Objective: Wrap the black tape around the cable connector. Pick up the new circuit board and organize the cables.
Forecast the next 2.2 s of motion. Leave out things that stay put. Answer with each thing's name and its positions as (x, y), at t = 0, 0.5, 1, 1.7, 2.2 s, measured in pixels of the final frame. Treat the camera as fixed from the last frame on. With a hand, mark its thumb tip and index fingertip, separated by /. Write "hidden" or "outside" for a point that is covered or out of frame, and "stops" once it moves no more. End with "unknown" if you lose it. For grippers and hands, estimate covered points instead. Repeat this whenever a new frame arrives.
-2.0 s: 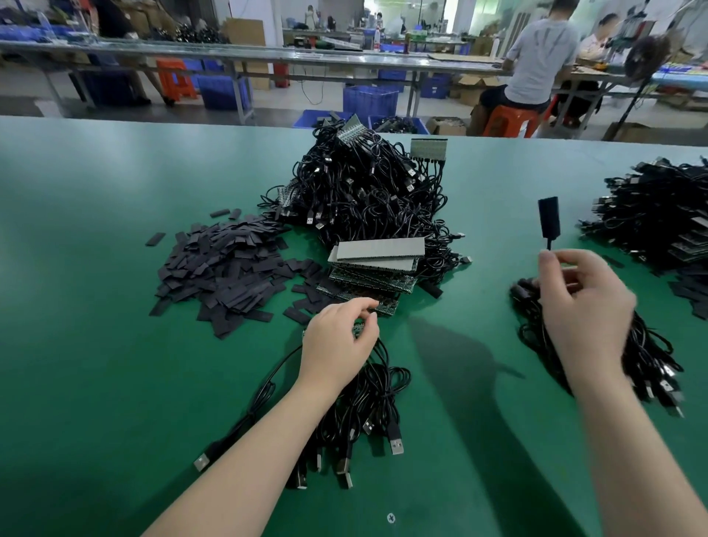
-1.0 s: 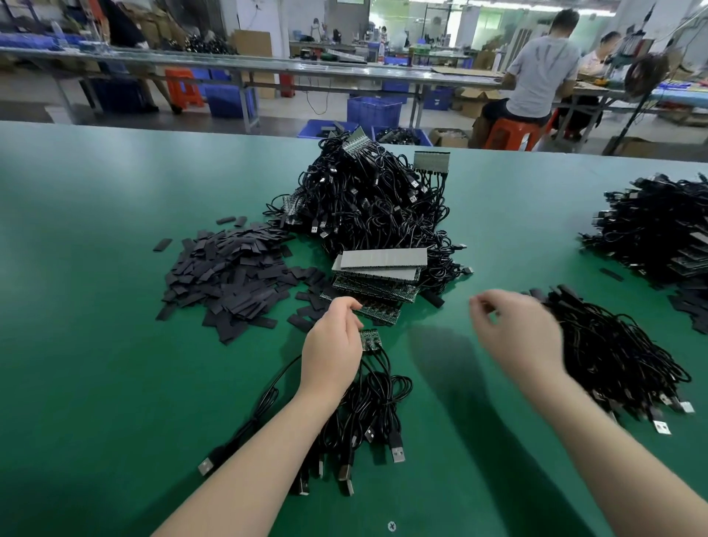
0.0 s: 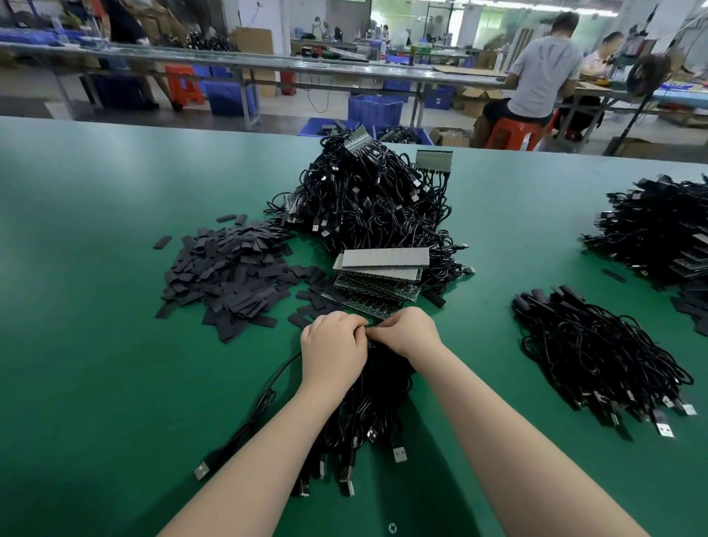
black USB cable with small circuit board: hidden hidden hidden (407, 314) (476, 284)
left hand: (358, 323)/(367, 318) (358, 328)/(368, 329) (355, 322)/(364, 314) (376, 339)/(384, 339) (389, 328)/(370, 353)
right hand: (363, 329)/(368, 333) (373, 333)/(388, 334) (382, 327)/(383, 335) (425, 254)/(427, 258) (519, 231)/(526, 235)

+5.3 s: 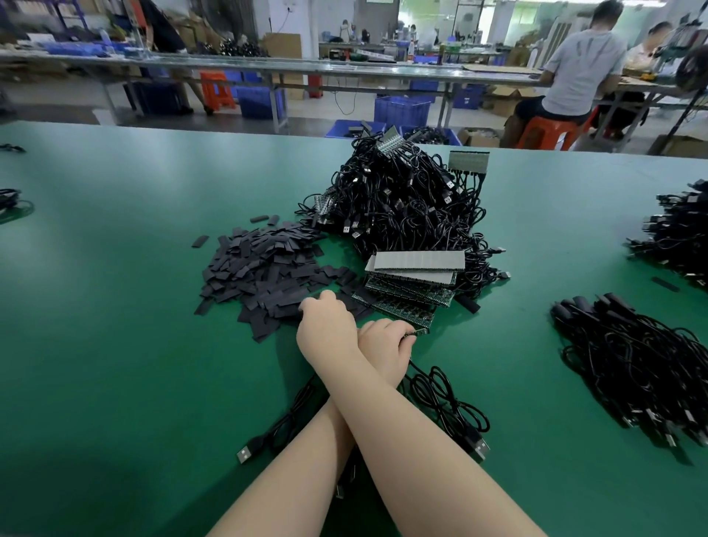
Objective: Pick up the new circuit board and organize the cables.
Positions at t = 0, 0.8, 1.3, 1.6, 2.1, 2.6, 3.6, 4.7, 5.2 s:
flat black sleeve: hidden (351, 267) (425, 316) (431, 320) stops
right hand: (312, 320)/(305, 309) (341, 270)/(344, 250) (415, 319)/(419, 307) (423, 323)/(428, 305) (422, 324)/(431, 297) (428, 321)/(432, 309) (433, 320)/(438, 311) stops

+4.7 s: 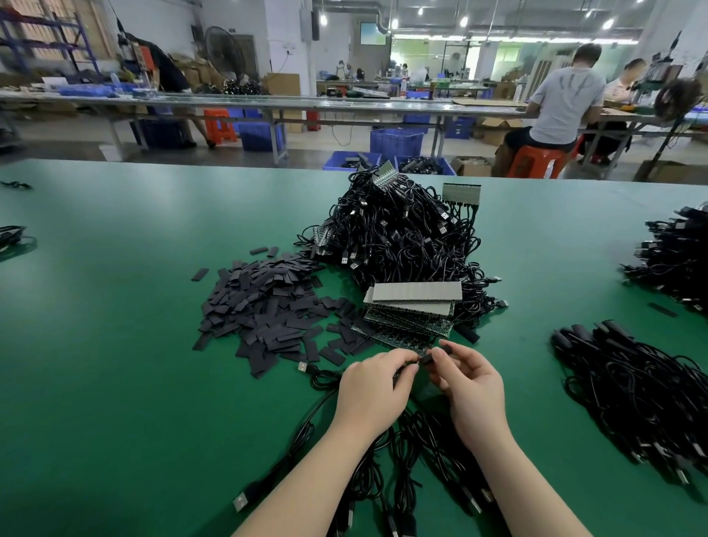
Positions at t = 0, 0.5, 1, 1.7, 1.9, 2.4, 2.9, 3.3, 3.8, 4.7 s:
flat black sleeve: (439, 352) (436, 352) (434, 353) (432, 351) (432, 353) (428, 356) (424, 357) (425, 360) (427, 355) (433, 361)
left hand: (414, 363)/(418, 353) (414, 363)/(417, 351) (414, 363)/(417, 351) (414, 365)/(415, 347) (416, 367)/(416, 348) (423, 366)/(413, 369) (415, 365)/(414, 350) (417, 366)/(414, 344) (415, 364)/(411, 349) (422, 368)/(420, 360)

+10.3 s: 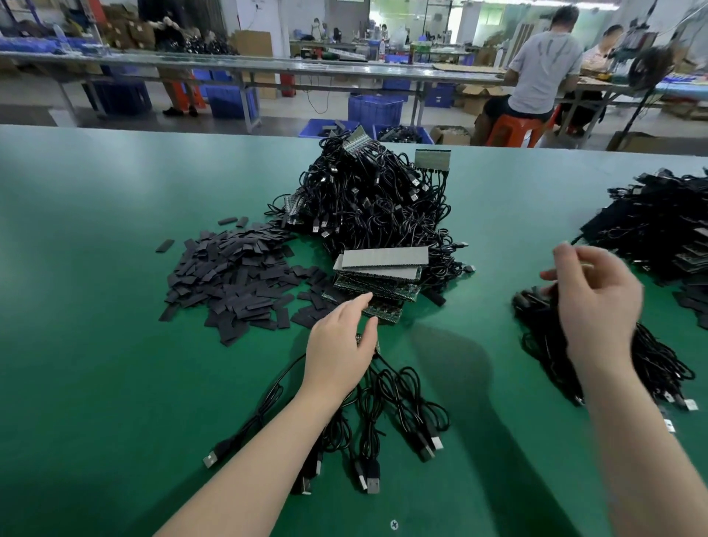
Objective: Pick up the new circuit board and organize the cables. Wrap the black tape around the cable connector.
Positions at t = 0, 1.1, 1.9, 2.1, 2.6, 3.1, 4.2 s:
circuit board strip with attached USB cables: (352, 406) (352, 406) (340, 401) (342, 401) (341, 400) (342, 394) (334, 397)
left hand: (371, 318)/(368, 291) (277, 292)/(275, 280) (375, 346)/(367, 315) (371, 347)/(371, 327) (371, 344)/(372, 321) (374, 337)/(367, 332) (373, 333)/(366, 321)
right hand: (566, 245)/(556, 258) (383, 333)/(381, 325) (377, 341)/(381, 330) (370, 339)/(373, 332) (366, 333)/(372, 336) (369, 325)/(376, 331) (396, 306)/(401, 314)

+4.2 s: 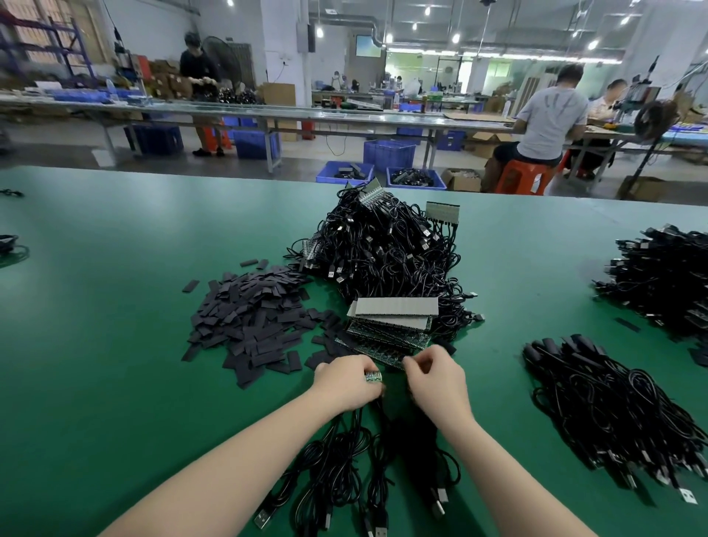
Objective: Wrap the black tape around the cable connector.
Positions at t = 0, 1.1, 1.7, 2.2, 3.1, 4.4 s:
black USB cable with small circuit board: (426, 443) (412, 445) (412, 447) (409, 442) (412, 441) (405, 442)
flat black sleeve: hidden hidden hidden (301, 320) (399, 365) (403, 364)
left hand: (384, 382)/(377, 368) (286, 337)/(281, 327) (285, 322)/(282, 312) (303, 322)/(301, 311) (390, 369)/(394, 356) (400, 373)/(399, 370)
right hand: (407, 355)/(411, 364) (399, 362)/(397, 360) (393, 370)/(393, 371) (391, 373)/(393, 373) (399, 376)/(395, 360) (406, 366)/(402, 358)

